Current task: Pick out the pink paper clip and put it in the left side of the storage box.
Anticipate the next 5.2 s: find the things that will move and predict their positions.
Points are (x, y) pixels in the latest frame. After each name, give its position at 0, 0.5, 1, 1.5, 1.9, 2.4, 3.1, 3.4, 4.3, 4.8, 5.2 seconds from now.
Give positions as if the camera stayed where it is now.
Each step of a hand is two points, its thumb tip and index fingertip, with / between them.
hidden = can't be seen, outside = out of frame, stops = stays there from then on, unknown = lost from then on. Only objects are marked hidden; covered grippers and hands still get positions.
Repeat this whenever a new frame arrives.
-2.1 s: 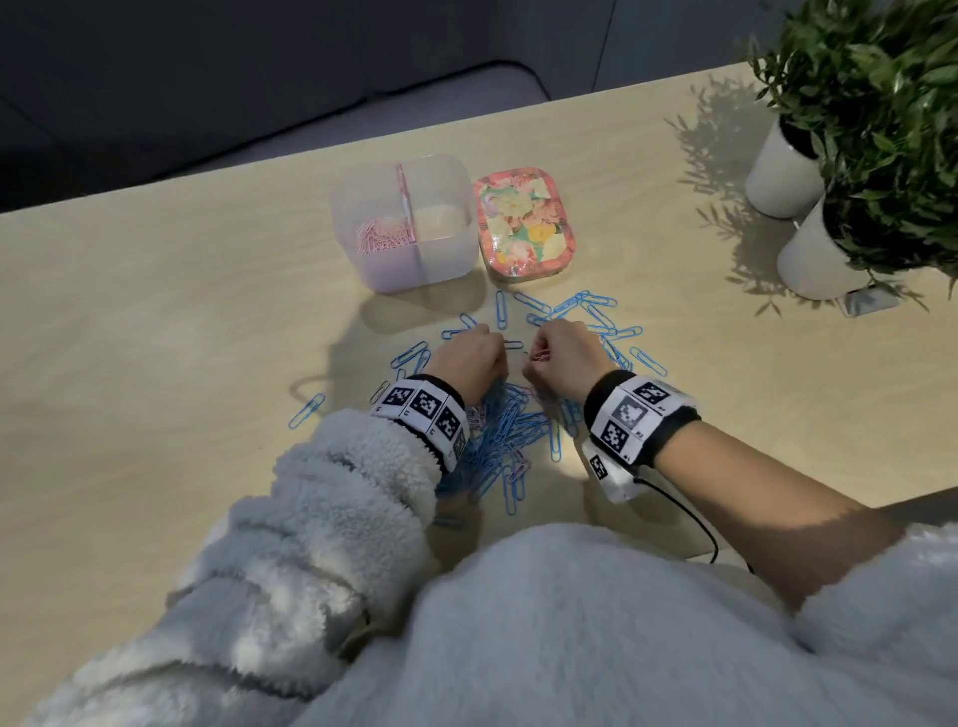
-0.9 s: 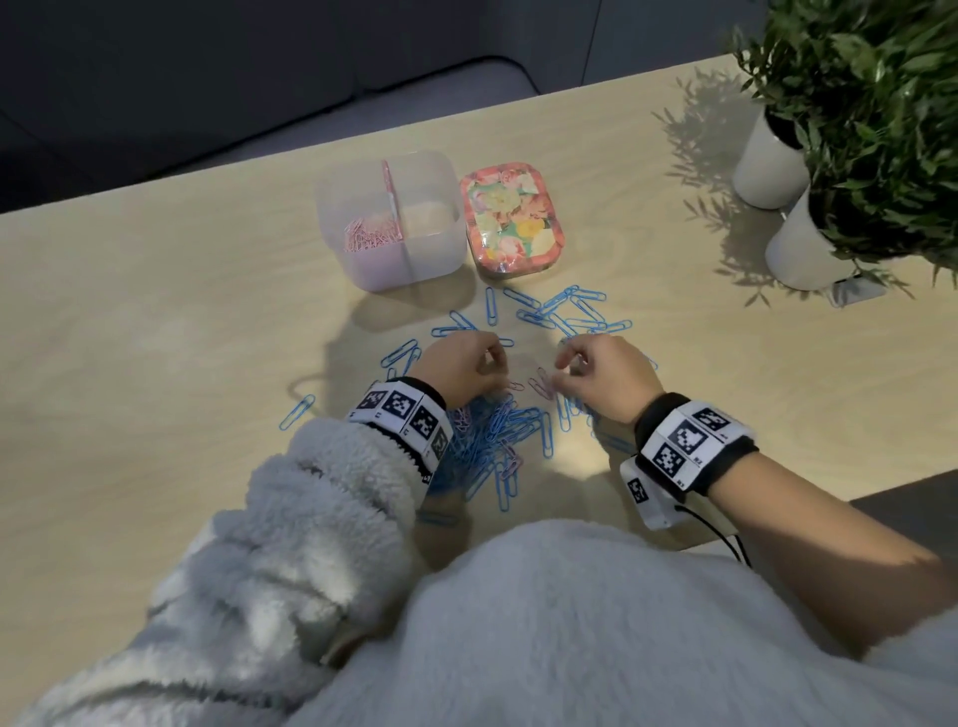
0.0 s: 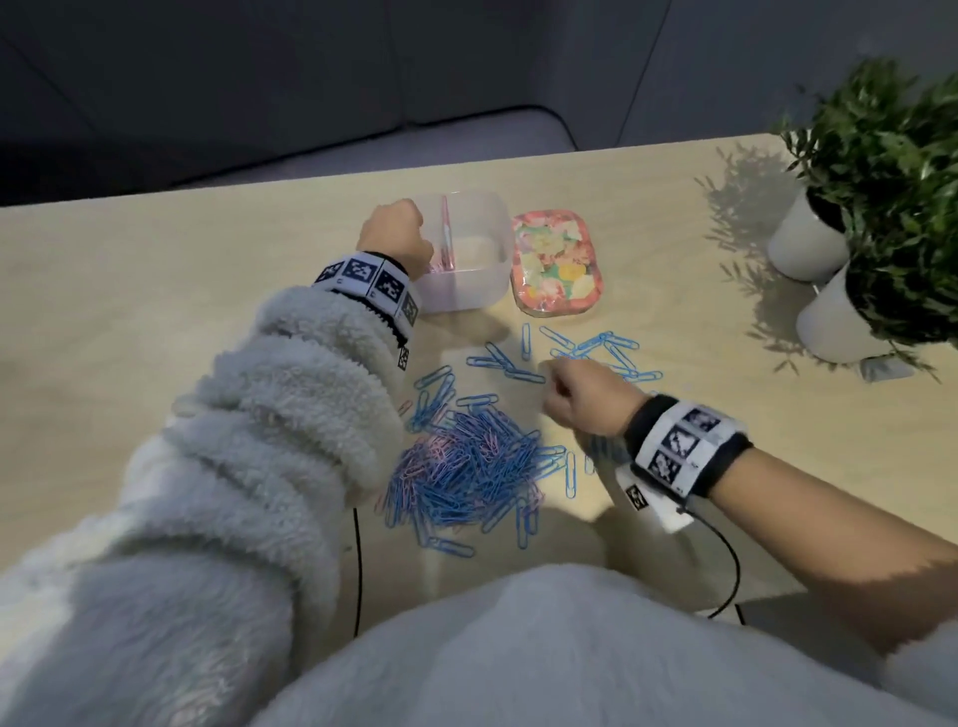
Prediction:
small bunch of pink paper clips: hidden hidden hidden hidden hidden hidden (515, 391) (515, 391) (515, 391) (521, 384) (525, 367)
left hand: (414, 241)/(413, 223) (381, 371)/(390, 367) (397, 396)/(399, 394) (426, 421)/(425, 418) (431, 406)/(433, 406) (457, 420)/(449, 422) (459, 384)/(451, 412) (465, 396)/(472, 393) (457, 417)/(455, 413) (452, 374)/(444, 398) (472, 410)/(459, 401)
right hand: (547, 398)/(557, 402) (408, 238)/(399, 242) (432, 387)/(424, 391) (442, 410)/(438, 408) (522, 364)/(505, 365) (495, 430)/(498, 425) (534, 365)/(545, 390) (525, 388)/(538, 390) (525, 411)/(524, 411) (514, 382)/(521, 393) (511, 348)/(507, 344)

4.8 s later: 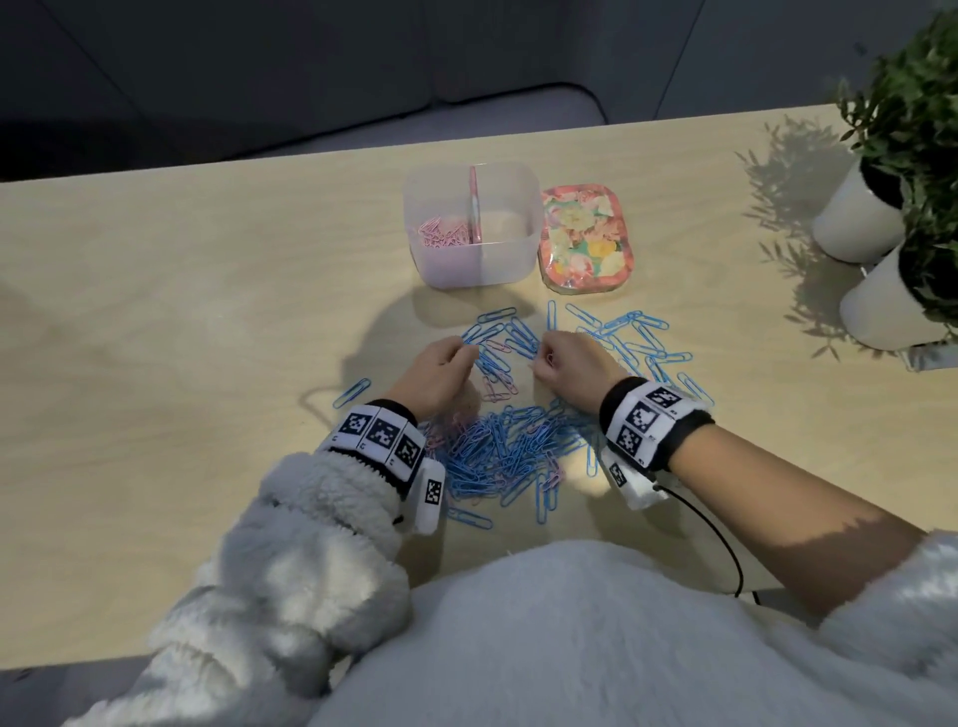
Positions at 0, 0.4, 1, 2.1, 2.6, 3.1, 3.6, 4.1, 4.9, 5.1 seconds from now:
left hand: (476, 348)/(467, 371) (495, 385)/(482, 376) (481, 392)/(469, 385) (452, 220)/(462, 217) (410, 427)/(411, 423) (413, 422)/(408, 424) (399, 408)/(398, 398) (370, 433)/(374, 427) (431, 434)/(428, 416) (443, 438)/(436, 423)
right hand: (539, 358)/(545, 370) (537, 324)/(533, 319) (499, 341)/(507, 350) (522, 382)/(529, 386) (430, 189)/(414, 192) (426, 282)/(408, 289) (470, 387)/(464, 393) (472, 405)/(456, 407) (476, 418)/(464, 408) (467, 429)/(448, 415)

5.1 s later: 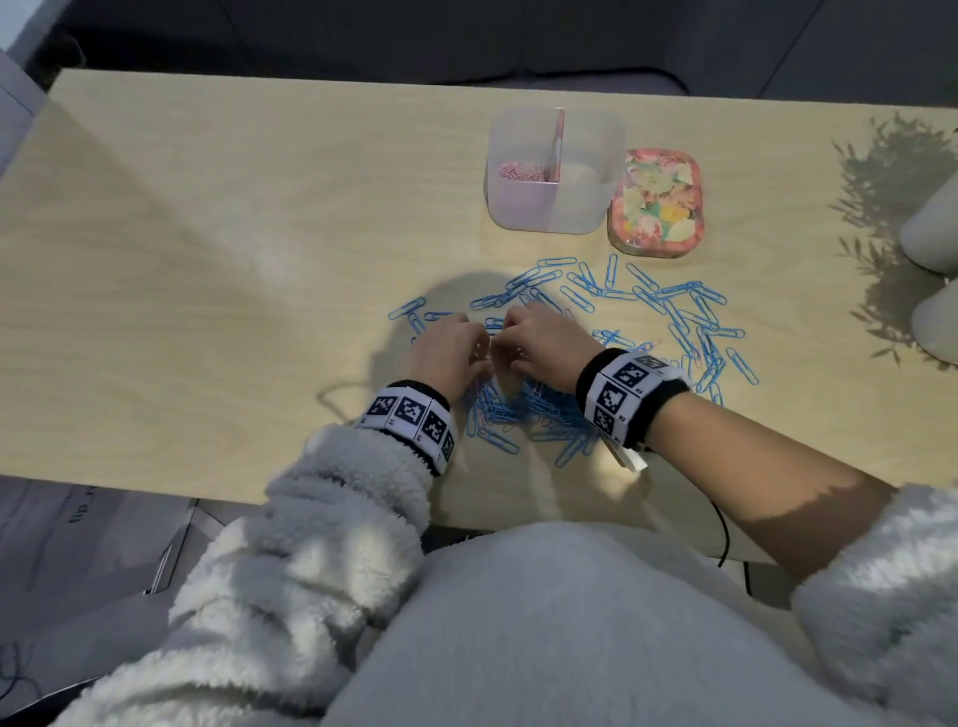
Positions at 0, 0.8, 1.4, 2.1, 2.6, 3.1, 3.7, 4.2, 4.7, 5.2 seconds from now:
bunch of pink paper clips: (495, 348) (535, 254) (569, 173) hidden hidden hidden hidden hidden hidden hidden
bunch of pink paper clips: hidden (474, 378) (474, 378) (474, 378) (474, 378) (474, 378) (467, 380) (474, 376) (508, 328) (530, 147)
left hand: (486, 365)/(482, 350) (500, 205)/(502, 206) (523, 153)/(525, 166) (447, 360)/(444, 355) (452, 396)/(445, 397) (455, 390)/(448, 386) (453, 393)/(443, 372) (463, 381)/(460, 377) (465, 364)/(463, 362) (464, 366)/(473, 360)
right hand: (511, 359)/(494, 345) (535, 357)/(529, 355) (559, 188)/(570, 180) (501, 270)/(493, 277) (498, 386)/(503, 380) (509, 365)/(499, 363) (497, 383)/(483, 360) (480, 371)/(480, 368) (508, 329)/(508, 330) (537, 121)/(533, 130)

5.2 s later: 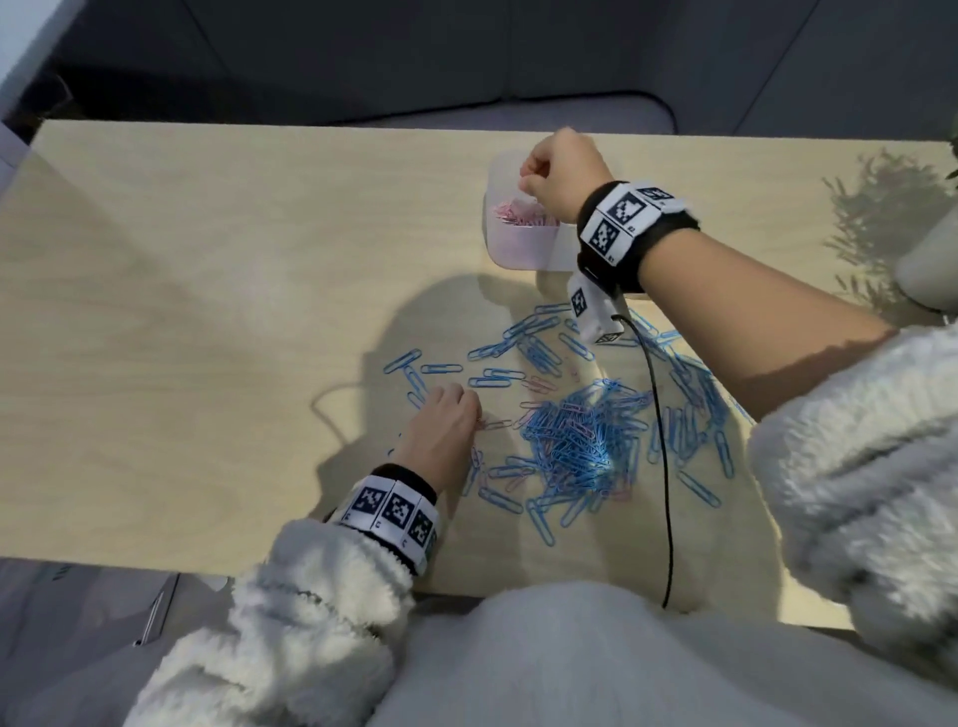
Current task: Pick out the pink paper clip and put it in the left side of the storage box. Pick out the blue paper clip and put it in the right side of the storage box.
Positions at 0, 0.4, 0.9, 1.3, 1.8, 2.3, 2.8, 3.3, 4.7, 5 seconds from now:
small bunch of pink paper clips: (536, 384) (536, 384) (536, 384) (518, 400) (510, 413) (501, 409) (543, 212) hidden hidden hidden
left hand: (463, 421)/(472, 413) (501, 240)/(506, 236) (512, 209)/(525, 204) (478, 459)/(485, 442) (495, 428)/(490, 412) (479, 407)/(474, 403) (480, 412)/(483, 411) (511, 217)/(516, 219) (467, 486)/(471, 487) (493, 457)/(495, 451)
right hand: (529, 174)/(526, 182) (584, 342)/(572, 345) (580, 361)/(573, 366) (520, 404)/(537, 393) (516, 415)/(515, 393) (531, 432)/(526, 419) (542, 196)/(546, 199) (577, 174)/(572, 206) (519, 477)/(518, 470) (537, 471)/(524, 452)

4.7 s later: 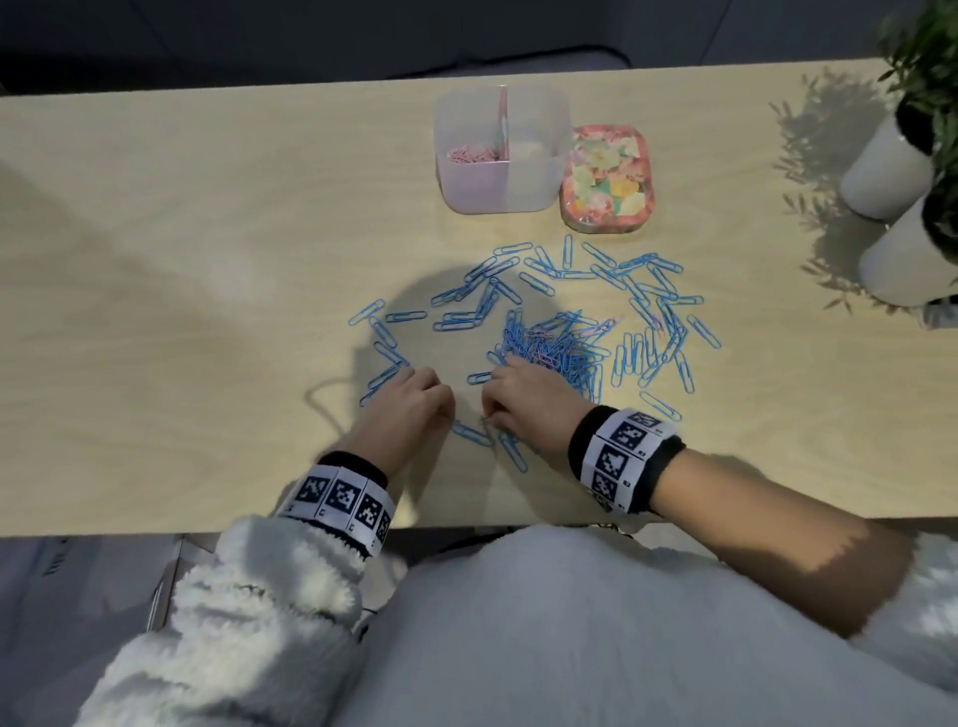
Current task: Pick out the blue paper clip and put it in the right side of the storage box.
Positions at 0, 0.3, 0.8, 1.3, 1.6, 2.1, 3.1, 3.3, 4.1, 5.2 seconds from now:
handful of pink paper clips: hidden hidden (675, 317) (703, 297) (668, 317) (640, 299) (603, 319) (634, 313) (627, 325) (586, 327)
left hand: (439, 426)/(443, 425) (461, 394)/(464, 389) (559, 338)/(542, 352) (521, 333)/(530, 341) (618, 315)/(597, 312) (548, 287)/(545, 281) (585, 324)/(572, 320) (579, 319)/(568, 317) (518, 322)/(508, 315) (508, 374)/(502, 373)
right hand: (489, 413)/(488, 408) (507, 405)/(492, 388) (646, 322)/(657, 327) (677, 311)/(674, 311) (654, 326)/(655, 334) (643, 303)/(637, 303) (607, 326)/(604, 333) (620, 323)/(622, 322) (609, 335)/(605, 335) (582, 305)/(574, 312)

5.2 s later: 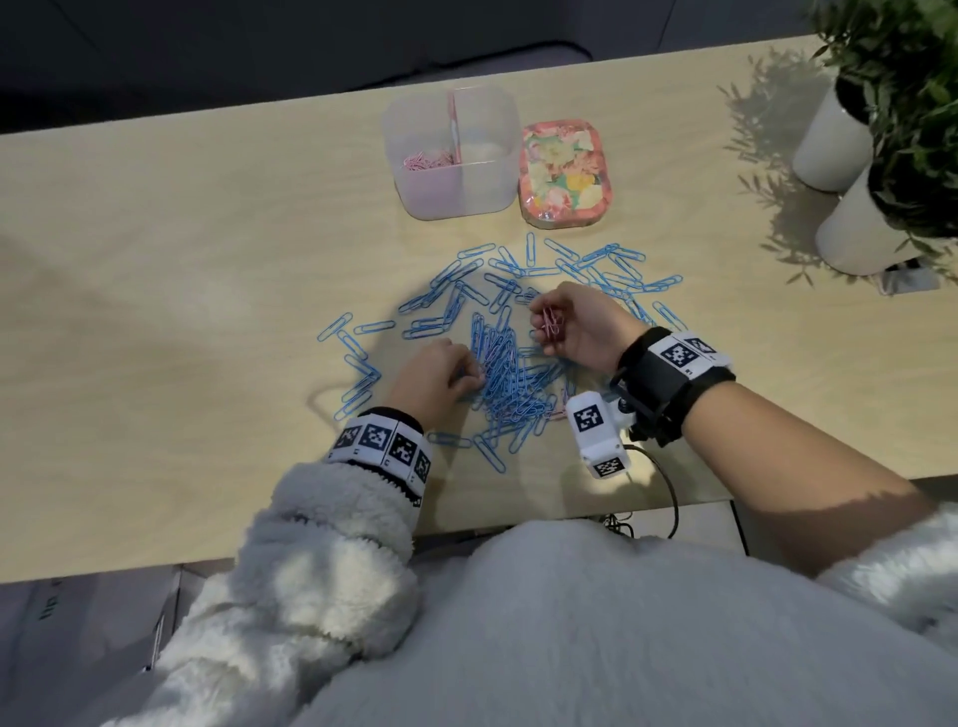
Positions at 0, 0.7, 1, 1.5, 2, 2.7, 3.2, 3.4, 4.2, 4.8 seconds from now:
handful of pink paper clips: (551, 322) (575, 394) (598, 373) (590, 394) (625, 326) (651, 363) (514, 377) (494, 389) (541, 276) (427, 146)
left hand: (479, 376)/(474, 375) (530, 395)/(516, 394) (495, 360)/(495, 359) (505, 361)/(503, 356) (509, 405)/(503, 403) (447, 347)/(452, 359) (476, 385)/(473, 383) (474, 386)/(467, 386) (417, 121)/(413, 123) (394, 250)/(414, 240)
right hand: (545, 301)/(536, 309) (567, 394)/(563, 391) (593, 373)/(586, 375) (590, 395)/(587, 393) (617, 319)/(631, 320) (637, 373)/(650, 377) (501, 389)/(501, 394) (497, 404)/(500, 403) (533, 293)/(527, 287) (431, 98)/(426, 103)

